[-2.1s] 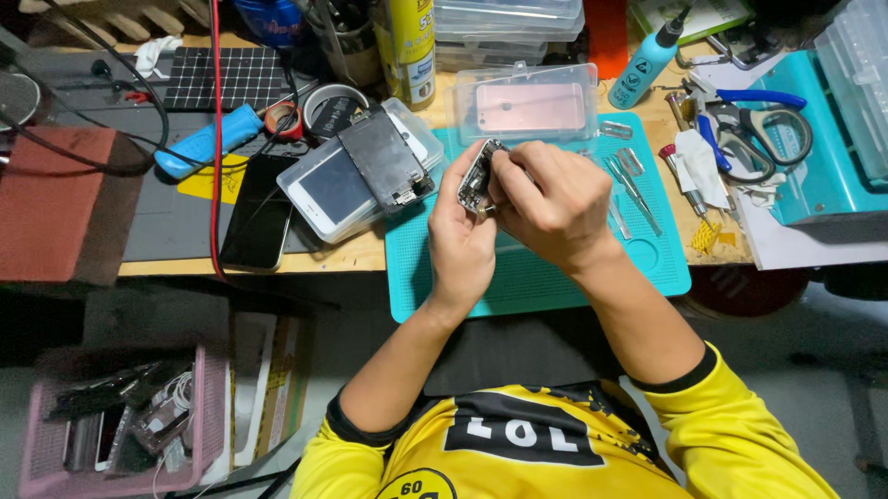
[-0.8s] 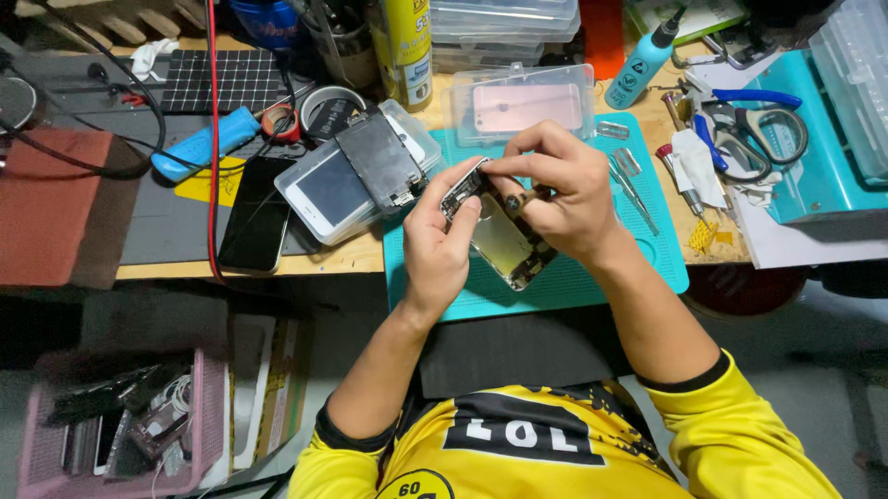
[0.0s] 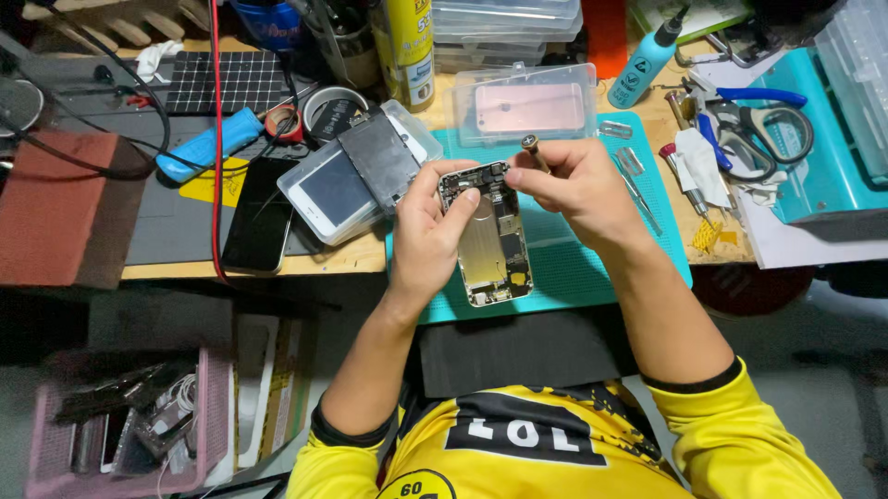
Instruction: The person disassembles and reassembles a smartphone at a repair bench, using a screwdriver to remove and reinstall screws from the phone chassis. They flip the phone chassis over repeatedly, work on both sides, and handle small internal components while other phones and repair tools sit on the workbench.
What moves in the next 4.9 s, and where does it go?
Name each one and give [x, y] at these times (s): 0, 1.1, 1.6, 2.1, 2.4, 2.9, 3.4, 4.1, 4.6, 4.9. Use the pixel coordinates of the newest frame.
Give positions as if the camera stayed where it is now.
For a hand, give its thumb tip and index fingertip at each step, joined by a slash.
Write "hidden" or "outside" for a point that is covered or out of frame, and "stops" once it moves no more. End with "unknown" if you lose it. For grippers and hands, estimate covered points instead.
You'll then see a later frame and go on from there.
opened smartphone chassis: [486, 234] [486, 238] [487, 244] [480, 243] [489, 240] [495, 239] [494, 244] [497, 245] [478, 222] [481, 205]
bronze precision screwdriver: [541, 161] [536, 168] [543, 167] [525, 220] [525, 217] [523, 216] [524, 221] [523, 220] [587, 180] [567, 182]
left hand: [476, 192]/[479, 168] [487, 189]/[475, 177] [476, 188]/[477, 171] [478, 187]/[485, 152] [489, 193]/[494, 163] [488, 193]/[495, 163] [488, 197]/[493, 167] [487, 200]/[489, 163] [475, 180]/[452, 125] [478, 177]/[463, 139]
right hand: [514, 174]/[514, 179] [508, 191]/[515, 192] [519, 186]/[509, 171] [523, 199]/[506, 184] [524, 196]/[509, 179] [523, 192]/[506, 176] [523, 198]/[506, 181] [522, 197]/[510, 180] [534, 168]/[535, 156] [511, 188]/[511, 184]

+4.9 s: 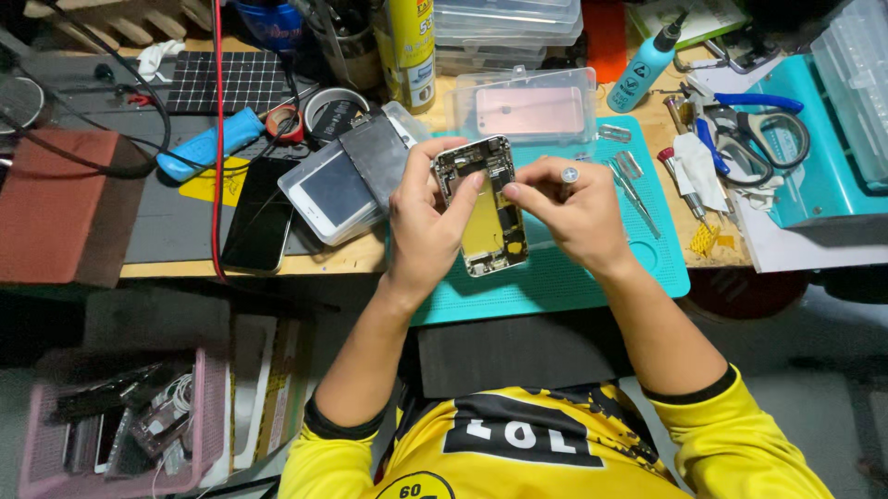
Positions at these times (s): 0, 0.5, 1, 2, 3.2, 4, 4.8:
opened smartphone chassis: [480, 207] [485, 202] [479, 206] [476, 208] [485, 211] [505, 214] [501, 228]
bronze precision screwdriver: [566, 184] [570, 203] [568, 206] [564, 208] [573, 208] [581, 174] [561, 181]
left hand: [478, 179]/[463, 141] [462, 183]/[463, 163] [456, 177]/[460, 170] [451, 175]/[457, 171] [454, 181]/[460, 174] [487, 199]/[486, 203] [481, 192]/[484, 183]
right hand: [510, 190]/[511, 186] [513, 192]/[522, 190] [511, 196]/[518, 194] [505, 198]/[514, 196] [514, 198]/[520, 198] [521, 183]/[530, 135] [496, 191]/[503, 157]

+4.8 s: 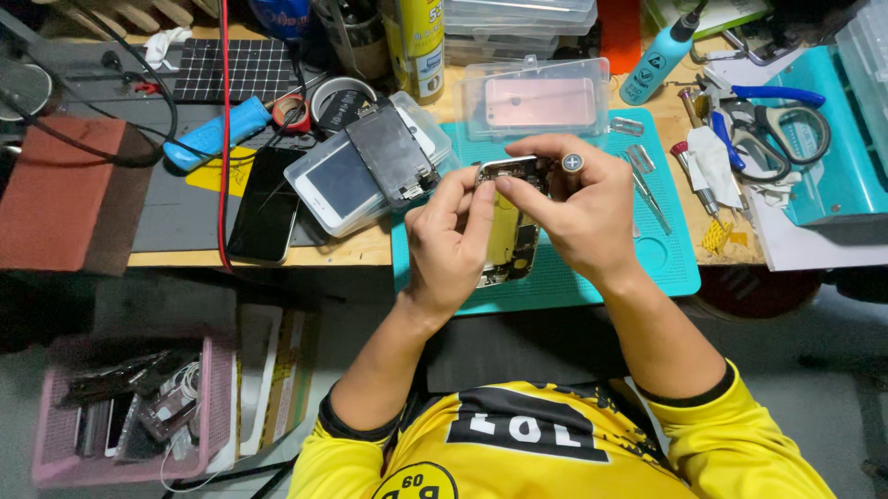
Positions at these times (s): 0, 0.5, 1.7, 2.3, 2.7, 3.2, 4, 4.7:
opened smartphone chassis: [508, 222] [497, 210] [498, 216] [493, 220] [491, 221] [494, 218] stops
bronze precision screwdriver: [570, 175] [567, 185] [562, 183] [553, 186] [552, 187] [558, 184] [552, 186] [557, 195]
left hand: [489, 185]/[492, 176] [465, 184]/[471, 168] [463, 180]/[472, 168] [462, 180]/[470, 170] [459, 179]/[468, 171] [460, 182]/[471, 167] [461, 178]/[468, 170] [466, 188]/[467, 177]
right hand: [504, 185]/[512, 149] [504, 196]/[522, 192] [504, 194]/[532, 206] [499, 197]/[534, 210] [499, 198]/[532, 211] [501, 195]/[531, 208] [498, 197]/[535, 210] [496, 201]/[510, 190]

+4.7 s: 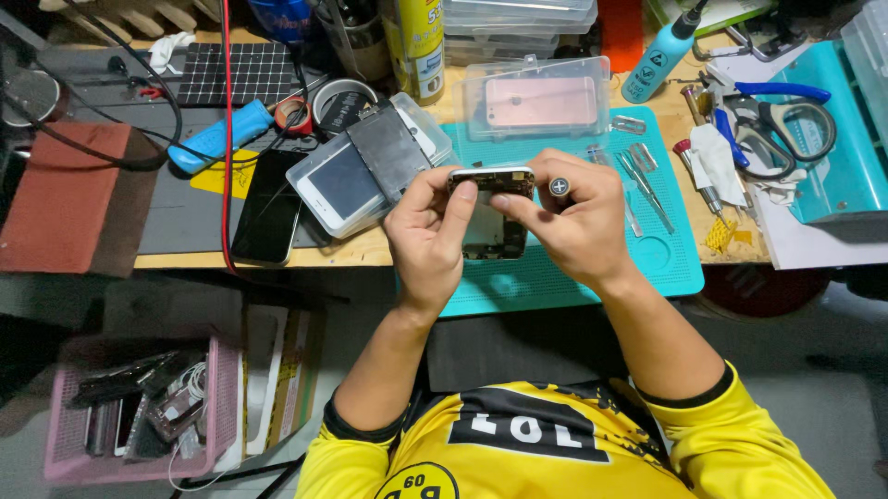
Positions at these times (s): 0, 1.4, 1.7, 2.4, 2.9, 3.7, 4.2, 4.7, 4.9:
opened smartphone chassis: [491, 213] [462, 192] [443, 187] [448, 190] stops
bronze precision screwdriver: [559, 194] [584, 205] [570, 219] [580, 231] [583, 237] [581, 237] [572, 241] [591, 230] [589, 232]
left hand: [468, 188]/[469, 177] [497, 253]/[463, 130] [470, 209]/[470, 145] [473, 217]/[478, 155] [476, 217]/[481, 156] [475, 212]/[478, 160] [478, 216]/[477, 162] [480, 225]/[478, 166] [481, 224]/[479, 166]
right hand: [497, 201]/[511, 190] [555, 191]/[538, 169] [524, 197]/[531, 177] [531, 202]/[533, 186] [534, 206]/[535, 190] stops

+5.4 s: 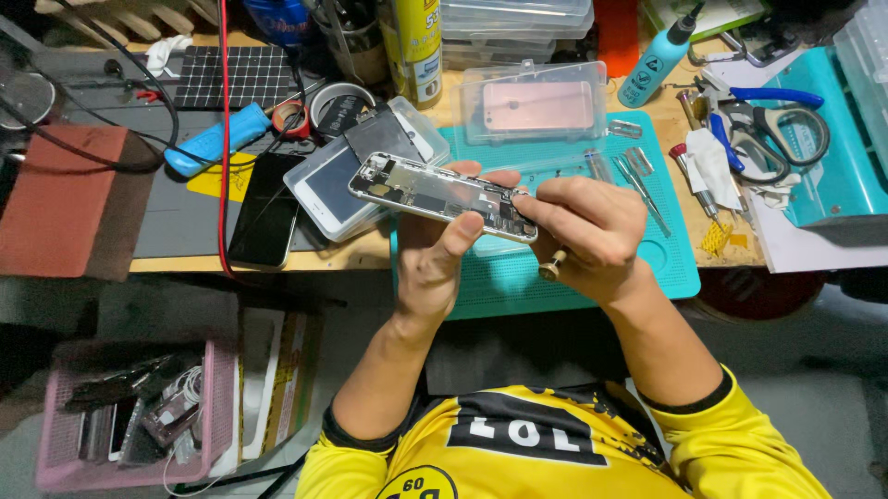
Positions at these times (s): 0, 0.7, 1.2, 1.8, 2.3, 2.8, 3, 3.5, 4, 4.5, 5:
opened smartphone chassis: [444, 195] [441, 195] [438, 199] [438, 200] [442, 199] [442, 197] [443, 199] [447, 201] [440, 201] [489, 179] [501, 204]
bronze precision screwdriver: [558, 258] [571, 244] [574, 249] [574, 252] [569, 255] [569, 252] [570, 256] [563, 255] [593, 219] [616, 163] [581, 188]
left hand: [477, 220]/[473, 167] [470, 226]/[473, 161] [463, 237]/[474, 164] [463, 238]/[475, 165] [469, 233]/[478, 165] [466, 233]/[478, 164] [467, 234]/[479, 168] [477, 241]/[483, 169] [483, 241]/[458, 157] [485, 294]/[440, 136] [482, 171]/[482, 155]
right hand: [536, 223]/[522, 198] [526, 208]/[532, 181] [534, 212]/[531, 193] [539, 214]/[532, 195] [540, 215]/[528, 197] [534, 211]/[534, 191] [534, 217]/[531, 199] [524, 222]/[521, 198] [554, 186]/[561, 125] [556, 163]/[551, 160] [540, 186]/[537, 174]

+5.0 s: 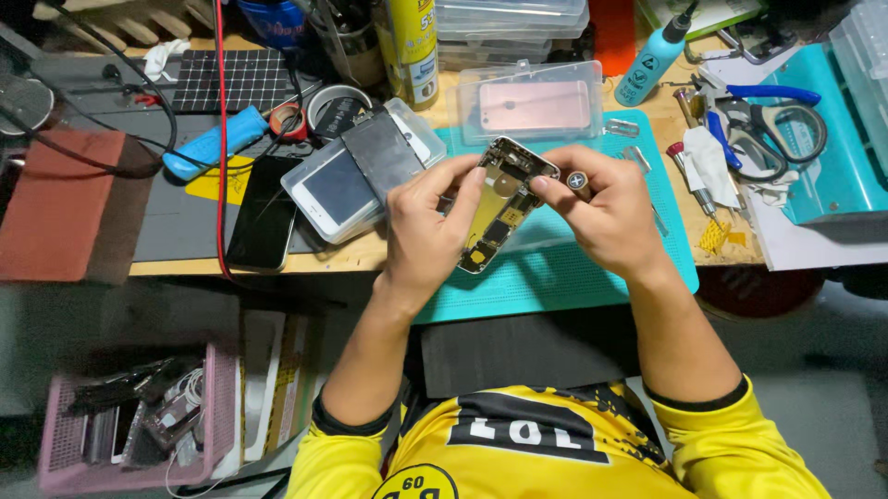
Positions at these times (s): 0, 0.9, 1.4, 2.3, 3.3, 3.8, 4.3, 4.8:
opened smartphone chassis: [499, 204] [497, 220] [491, 230] [489, 231] [420, 174] [416, 167] [416, 169] [428, 172]
bronze precision screwdriver: [579, 187] [570, 192] [562, 201] [569, 184] [632, 151] [582, 162] [621, 142] [643, 136]
left hand: [479, 172]/[480, 156] [481, 179]/[475, 177] [487, 180]/[481, 186] [466, 170]/[468, 190] [405, 162]/[419, 137] [409, 167]/[405, 122] [411, 171]/[403, 125] [425, 173]/[418, 131]
right hand: [538, 186]/[535, 174] [531, 190]/[528, 173] [523, 196]/[521, 178] [525, 200]/[523, 190] [667, 112]/[614, 152] [560, 155]/[557, 164] [629, 102]/[605, 135] [636, 110]/[608, 132]

